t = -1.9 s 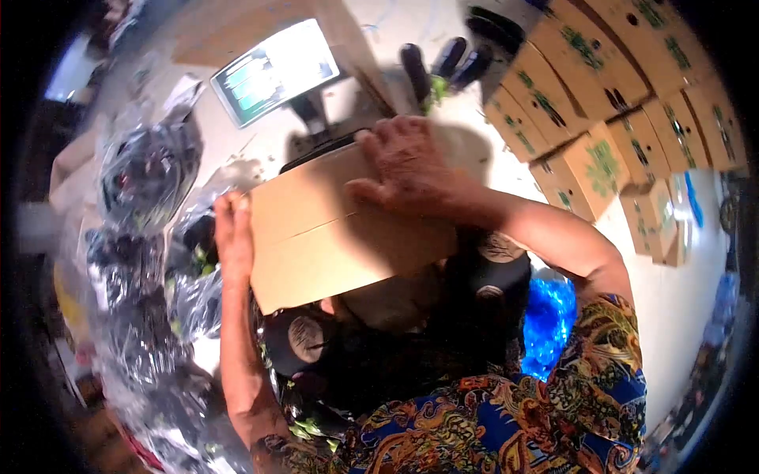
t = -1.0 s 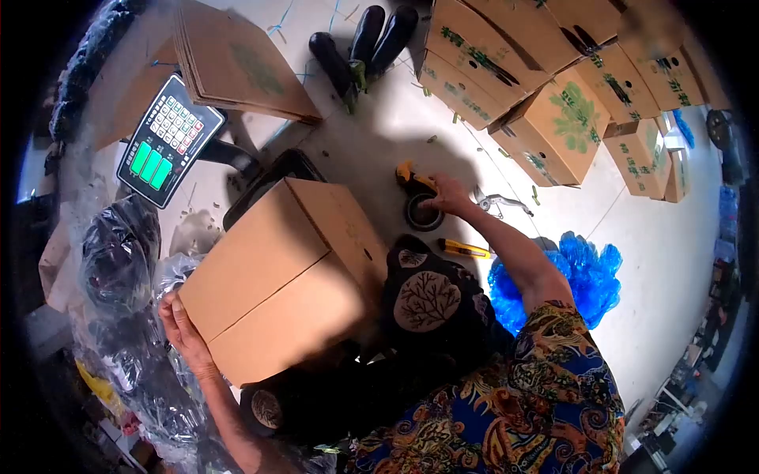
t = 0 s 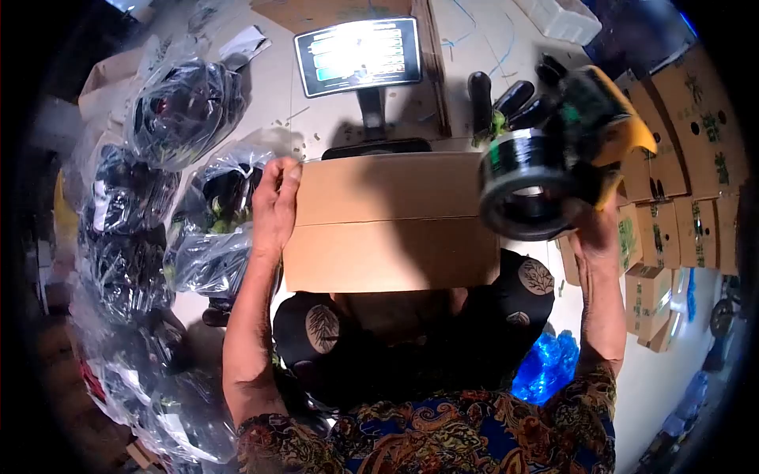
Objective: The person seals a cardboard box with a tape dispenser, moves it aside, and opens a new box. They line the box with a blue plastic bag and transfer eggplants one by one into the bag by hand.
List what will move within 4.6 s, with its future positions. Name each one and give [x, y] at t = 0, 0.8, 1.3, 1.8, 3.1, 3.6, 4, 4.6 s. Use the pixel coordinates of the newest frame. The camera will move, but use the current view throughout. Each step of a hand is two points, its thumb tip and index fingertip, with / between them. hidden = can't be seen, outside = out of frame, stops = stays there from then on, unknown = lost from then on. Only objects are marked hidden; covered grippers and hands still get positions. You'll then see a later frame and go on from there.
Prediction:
cardboard box: [389, 222] [351, 238] [345, 254] [345, 254] [345, 254] [345, 254] [321, 242] [302, 246]
yellow tape dispenser: [560, 160] [338, 207] [351, 204] [343, 205] [300, 214] [289, 221] [298, 220] [297, 217]
left hand: [295, 169]/[297, 172] [289, 174]/[290, 168] [305, 208]/[327, 209] [294, 200]/[316, 203] [231, 229]/[234, 231] [297, 228]/[304, 236] [309, 229]/[311, 232] [296, 195]/[304, 185]
right hand: [557, 207]/[562, 142] [388, 238]/[386, 184] [403, 238]/[396, 178] [397, 237]/[386, 179] [358, 240]/[342, 187] [338, 243]/[320, 194] stops

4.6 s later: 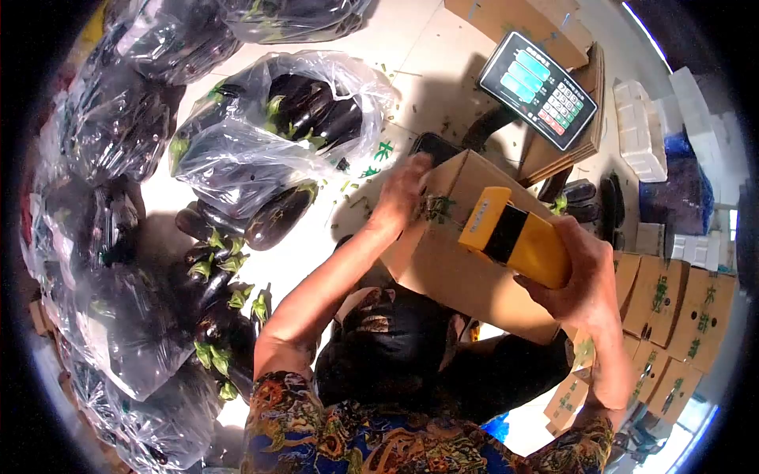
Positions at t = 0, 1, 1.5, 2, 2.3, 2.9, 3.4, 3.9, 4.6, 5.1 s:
cardboard box: [463, 251] [561, 289] [559, 284] [549, 278] [538, 273] [526, 271] [511, 262] [498, 255] [578, 296] [487, 254]
yellow tape dispenser: [514, 237] [571, 299] [547, 307] [541, 307] [546, 294] [530, 287] [514, 295] [536, 298] stops
left hand: [422, 170]/[425, 162] [487, 169]/[471, 135] [496, 169]/[475, 137] [506, 172]/[483, 138] [503, 171]/[483, 135] [506, 176]/[486, 143] [501, 167]/[476, 138] [502, 164]/[473, 134] [468, 181]/[436, 163] [486, 234]/[449, 193]
right hand: [526, 277]/[548, 234] [593, 334]/[604, 310] [555, 328]/[571, 308] [561, 330]/[569, 316] [568, 313]/[573, 300] [546, 308]/[547, 300] [519, 289]/[528, 279] [529, 246]/[523, 235] [579, 333]/[585, 329] [545, 279]/[567, 259]

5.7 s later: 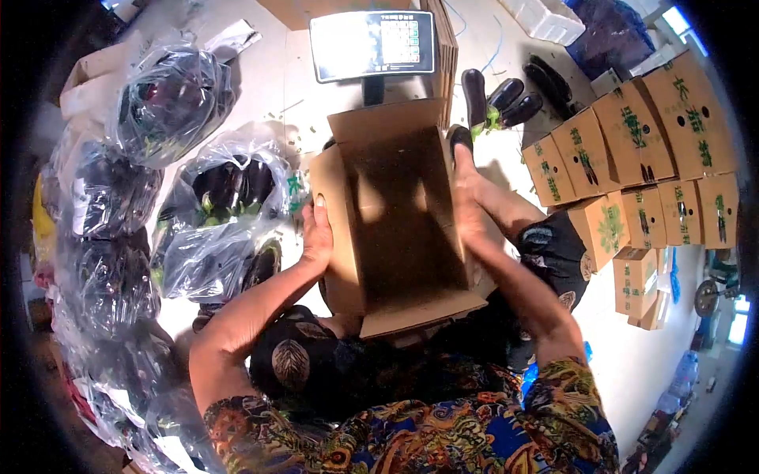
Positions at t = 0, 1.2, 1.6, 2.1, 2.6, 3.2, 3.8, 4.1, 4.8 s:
cardboard box: [394, 219] [430, 218] [439, 220] [415, 218] stops
blue plastic bag: hidden [531, 375] [514, 368] [610, 332] [574, 204] [439, 261] [443, 295] [452, 241] [460, 233]
left hand: [319, 200]/[323, 201] [428, 325]/[436, 307] [438, 341]/[450, 317] [576, 343]/[591, 309] [518, 299]/[523, 283] [393, 425]/[400, 415] [381, 259]/[388, 232] [357, 154]/[357, 135] [418, 187]/[411, 180]
right hand: [478, 180]/[456, 171] [533, 365]/[539, 367] [485, 376]/[484, 379] [603, 328]/[592, 336] [600, 239]/[595, 219] [451, 255]/[442, 239] [502, 254]/[494, 246] [556, 234]/[540, 233] [511, 250]/[507, 230]

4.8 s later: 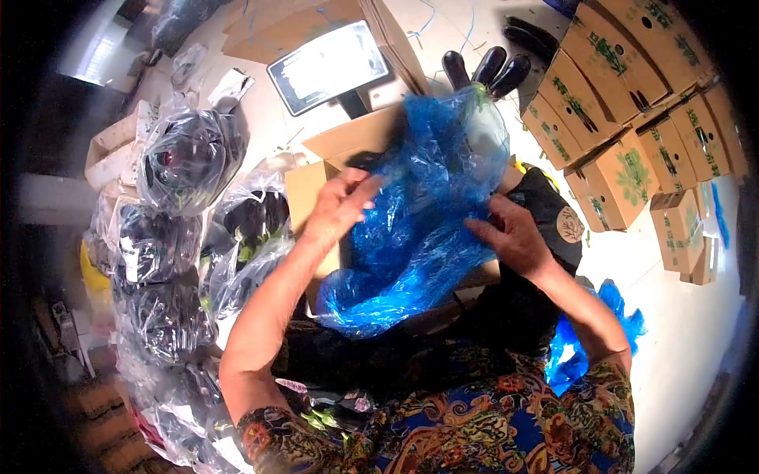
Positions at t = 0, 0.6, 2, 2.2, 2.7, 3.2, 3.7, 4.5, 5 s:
blue plastic bag: [421, 219] [422, 211] [413, 207] [390, 213] [356, 185] [367, 197] [355, 186] [353, 170] [353, 175]
left hand: [374, 188]/[374, 181] [351, 296]/[360, 275] [372, 203]/[361, 195] [308, 185]/[307, 190] [267, 139]/[272, 152] [290, 156]/[293, 163] [280, 182]/[269, 174] [341, 188]/[331, 173] [347, 210]/[346, 200]
right hand: [471, 226]/[467, 206] [460, 209]/[465, 209] [421, 151]/[413, 116] [431, 145]/[432, 144] [422, 108]/[426, 121] [439, 104]/[443, 111] [481, 111]/[482, 107] [368, 189]/[346, 164] [376, 200]/[366, 192]

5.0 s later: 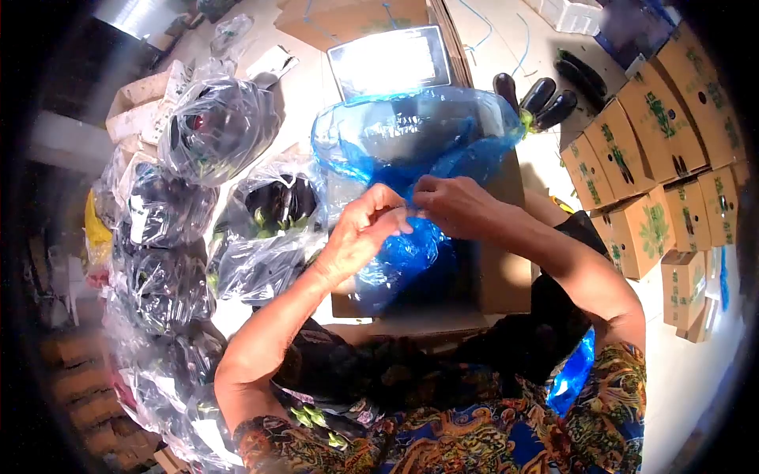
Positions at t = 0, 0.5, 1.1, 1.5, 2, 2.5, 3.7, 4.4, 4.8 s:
cardboard box: [429, 225] [429, 225] [429, 225] [429, 225] [447, 267] [444, 271] [426, 242] stops
blue plastic bag: [413, 184] [416, 219] [426, 228] [436, 231] [441, 251] [452, 259] [421, 229] [418, 227] [443, 235]
left hand: [405, 221]/[404, 209] [350, 311]/[355, 301] [335, 309]/[327, 303] [349, 281]/[350, 280] [348, 320]/[356, 314] [358, 315]/[370, 310] [324, 164]/[331, 156] [349, 169]/[352, 171] [362, 234]/[368, 229]
right hand: [428, 214]/[420, 204] [529, 281]/[527, 273] [541, 323]/[536, 317] [547, 245]/[536, 246] [520, 177]/[517, 188] [551, 170]/[553, 173] [483, 168]/[474, 160] [432, 111]/[432, 118] [491, 139]/[485, 135]

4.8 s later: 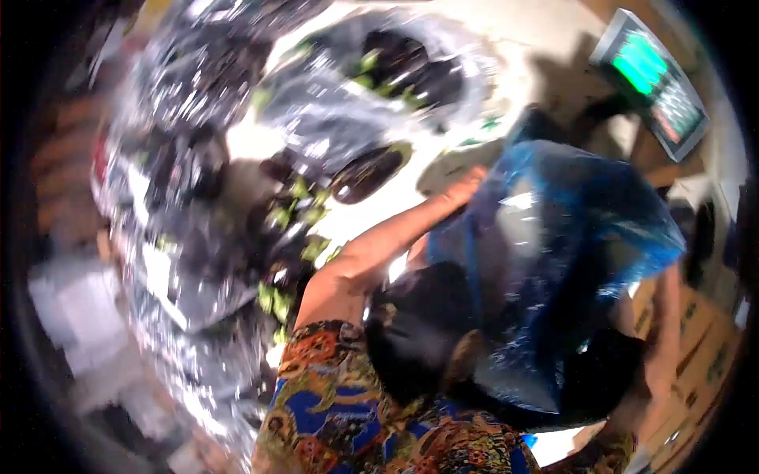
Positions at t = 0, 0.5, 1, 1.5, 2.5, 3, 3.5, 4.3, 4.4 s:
cardboard box: [546, 273] [546, 273] [583, 216] [586, 202] [549, 260] stops
blue plastic bag: [557, 261] [540, 238] [585, 198] [587, 194] [530, 343] [566, 244] [561, 252] [571, 251] [578, 250]
dark purple eggplant: hidden [294, 322] [290, 316] [289, 312] [646, 358] [593, 338] hidden hidden hidden
left hand: [490, 183]/[496, 182] [272, 321]/[274, 323] [305, 328]/[280, 319] [303, 322]/[274, 302] [729, 224]/[712, 202] [565, 129]/[568, 118] [564, 136]/[569, 126] [570, 124]/[576, 128] [572, 116]/[578, 121]
right hand: [648, 224]/[646, 214] [591, 298]/[589, 275] [588, 270]/[584, 254] [596, 250]/[584, 242] [674, 424]/[644, 314] [593, 359]/[619, 313] [545, 244]/[559, 236] [664, 261]/[681, 242] [687, 249]/[688, 232]

